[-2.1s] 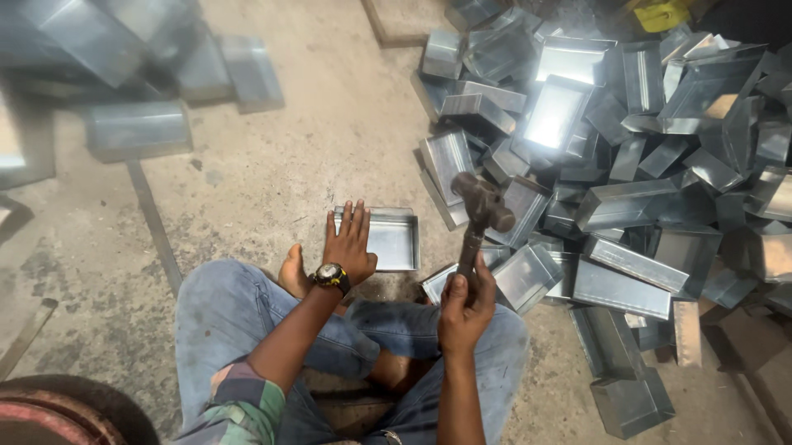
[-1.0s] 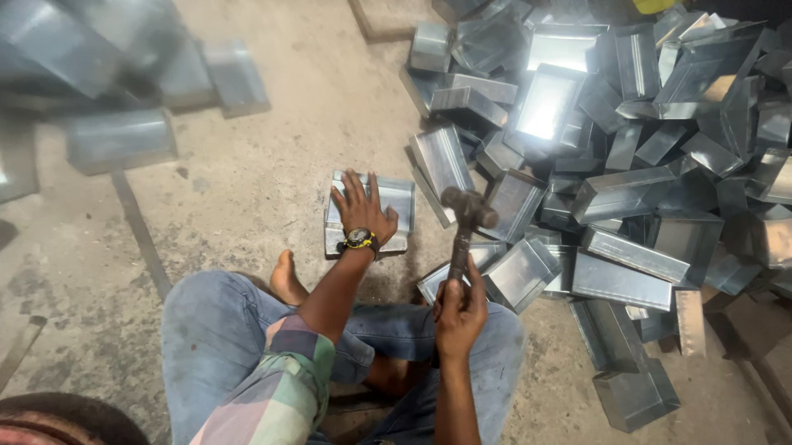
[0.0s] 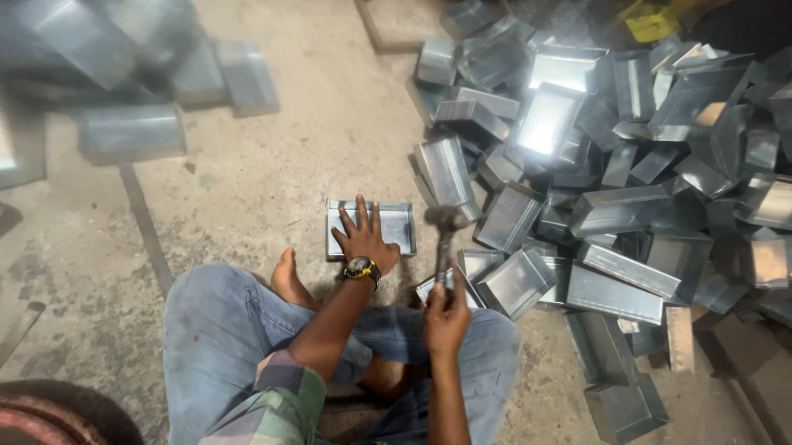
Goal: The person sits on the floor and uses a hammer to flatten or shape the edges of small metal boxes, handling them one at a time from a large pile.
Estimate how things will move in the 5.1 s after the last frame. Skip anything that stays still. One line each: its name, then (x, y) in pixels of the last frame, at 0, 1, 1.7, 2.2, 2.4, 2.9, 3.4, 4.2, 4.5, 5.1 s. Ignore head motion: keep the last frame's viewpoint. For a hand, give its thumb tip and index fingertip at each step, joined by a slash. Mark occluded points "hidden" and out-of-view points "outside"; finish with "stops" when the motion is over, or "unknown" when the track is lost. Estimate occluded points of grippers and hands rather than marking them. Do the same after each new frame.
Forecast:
ball-peen hammer: (444, 245) (442, 248) (552, 264) (440, 246) (446, 251) (490, 267) (409, 250) (454, 240) (428, 226) (462, 237)
shallow sheet-metal box: (371, 230) (369, 237) (367, 228) (366, 227) (366, 229) (371, 234) (369, 228) (356, 223) (364, 220) (370, 212)
left hand: (392, 249)/(373, 204) (373, 219)/(371, 209) (378, 235)/(377, 220) (374, 230)/(374, 219) (374, 230)/(375, 218) (333, 236)/(314, 207) (351, 246)/(342, 224) (361, 208)/(364, 202) (365, 205)/(367, 200) (339, 218)/(334, 190)
right hand: (437, 286)/(453, 263) (436, 282)/(448, 262) (506, 292)/(540, 266) (436, 282)/(444, 261) (439, 287)/(447, 267) (471, 306)/(485, 280) (399, 281)/(412, 260) (444, 291)/(465, 255) (424, 267)/(440, 235) (455, 281)/(473, 252)

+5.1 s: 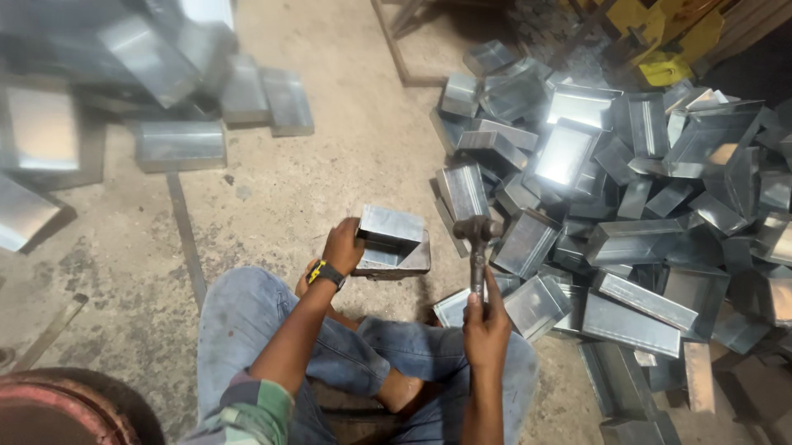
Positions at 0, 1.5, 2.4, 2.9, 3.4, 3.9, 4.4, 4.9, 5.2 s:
ball-peen hammer: (478, 257) (440, 277) (463, 302) (526, 266) (449, 299) (443, 290) (450, 304) (447, 309) (445, 309)
shallow sheet-metal box: (390, 234) (378, 250) (388, 246) (390, 259) (376, 252) (342, 231) hidden hidden hidden
left hand: (361, 237)/(359, 212) (381, 248)/(382, 237) (346, 248)/(339, 225) (394, 240)/(399, 235) (373, 246)/(386, 230) (333, 259)/(329, 256) (240, 122)/(189, 119) (406, 240)/(401, 227) (456, 244)/(463, 235)
right hand: (471, 298)/(487, 272) (438, 309)/(445, 288) (458, 310)/(456, 305) (500, 310)/(517, 281) (450, 311)/(458, 301) (437, 301)/(445, 297) (448, 314)/(454, 308) (444, 331)/(450, 324) (440, 333)/(452, 323)

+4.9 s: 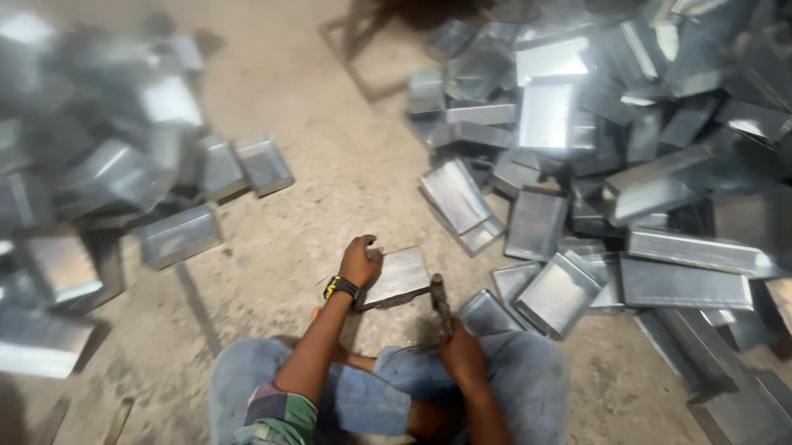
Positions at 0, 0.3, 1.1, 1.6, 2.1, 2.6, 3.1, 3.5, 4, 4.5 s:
ball-peen hammer: (442, 309) (438, 310) (436, 314) (448, 308) (446, 288) (447, 271) (438, 271) (456, 278) (454, 271) (435, 262)
shallow sheet-metal box: (457, 195) (457, 195) (433, 234) (412, 243) (375, 261) (374, 251) (375, 253) (381, 259) (375, 242) (375, 248)
left hand: (381, 250)/(374, 238) (436, 237)/(443, 225) (426, 249)/(426, 248) (409, 241)/(394, 243) (381, 261)/(361, 236) (380, 246)/(356, 222) (377, 252)/(357, 224) (362, 237)/(360, 237) (399, 252)/(376, 217) (390, 262)/(385, 243)
right hand: (442, 333)/(450, 323) (437, 337)/(451, 322) (431, 341)/(450, 325) (447, 331)/(455, 327) (448, 311)/(456, 298) (438, 304)/(451, 279) (437, 306)/(447, 283) (457, 306)/(469, 289) (452, 305)/(464, 284) (434, 295)/(447, 270)

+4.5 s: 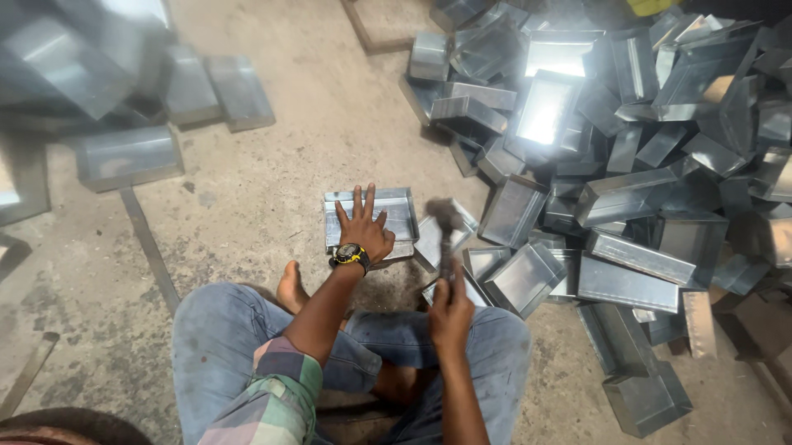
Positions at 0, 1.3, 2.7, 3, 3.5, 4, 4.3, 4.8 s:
ball-peen hammer: (445, 245) (447, 249) (427, 247) (449, 254) (428, 248) (442, 255) (520, 292) (406, 251)
shallow sheet-metal box: (370, 216) (366, 238) (360, 229) (363, 232) (362, 231) (370, 226) (385, 227) (380, 224)
left hand: (386, 234)/(382, 213) (376, 224)/(381, 202) (362, 235)/(362, 216) (361, 234)/(362, 216) (366, 236)/(363, 214) (346, 230)/(342, 199) (337, 228)/(325, 209) (350, 242)/(336, 215)
right hand: (439, 277)/(455, 254) (445, 277)/(456, 257) (436, 272)/(432, 266) (440, 282)/(437, 269) (430, 274)/(433, 270) (437, 284)/(431, 291) (465, 310)/(459, 295) (389, 277)/(393, 279)

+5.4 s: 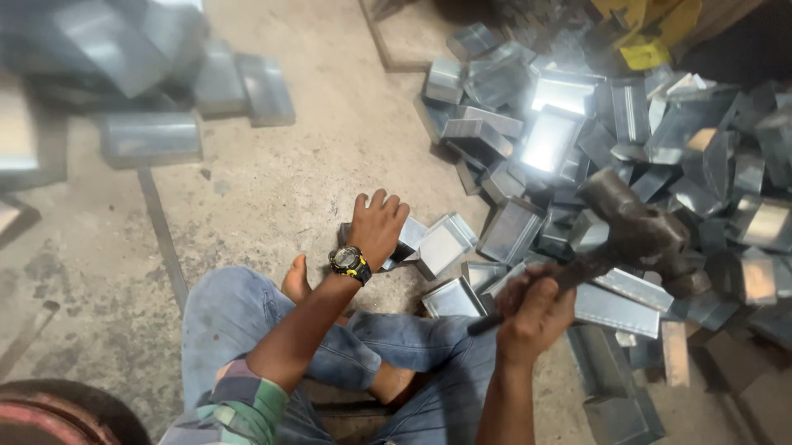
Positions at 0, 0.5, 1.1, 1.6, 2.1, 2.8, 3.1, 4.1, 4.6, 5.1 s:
ball-peen hammer: (598, 260) (470, 249) (497, 245) (403, 248) (426, 269) (460, 249) (476, 274) (468, 203) (455, 207) (572, 241)
shallow sheet-metal box: (396, 236) (399, 234) (410, 243) (414, 243) (399, 239) (398, 227) (392, 229) (405, 220) (421, 216) (418, 218)
left hand: (397, 217)/(398, 214) (400, 217)/(402, 212) (365, 251)/(367, 227) (369, 254)/(365, 228) (359, 239)/(359, 223) (364, 228)/(365, 201) (358, 237)/(357, 223) (367, 237)/(363, 222) (378, 235)/(376, 220) (379, 233)/(378, 224)
right hand: (541, 280)/(526, 274) (466, 281)/(472, 280) (483, 283)/(482, 268) (409, 279)/(419, 251) (424, 305)/(440, 277) (455, 286)/(470, 260) (471, 308)/(485, 284) (469, 247)/(480, 232) (455, 240)/(460, 219) (480, 243)/(509, 218)

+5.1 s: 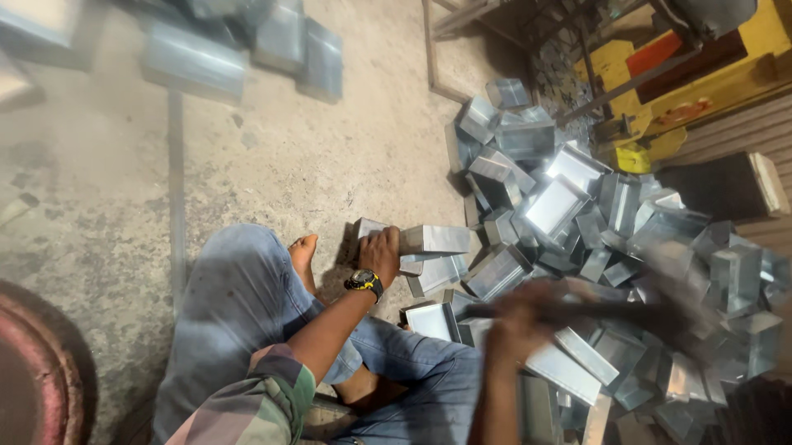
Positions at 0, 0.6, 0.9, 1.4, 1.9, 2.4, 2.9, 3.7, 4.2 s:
ball-peen hammer: (606, 314) (527, 269) (451, 265) (523, 280) (519, 275) (479, 283) (446, 281) (521, 275) (463, 273)
shallow sheet-metal box: (433, 241) (427, 242) (423, 242) (396, 234) (390, 239) (390, 242) (392, 243) (428, 247) (418, 260)
left hand: (392, 243)/(393, 234) (383, 247)/(386, 229) (383, 248)/(385, 228) (392, 225)/(396, 220) (389, 242)/(395, 229) (389, 240)/(395, 231) (391, 243)/(396, 228) (395, 258)/(399, 236) (394, 259)/(396, 243)
right hand: (517, 289)/(552, 275) (480, 301)/(503, 280) (448, 310)/(466, 279) (507, 318)/(531, 294) (490, 300)/(503, 284) (458, 308)/(479, 287) (440, 315)/(459, 297) (498, 331)/(518, 307) (465, 319)/(477, 286)

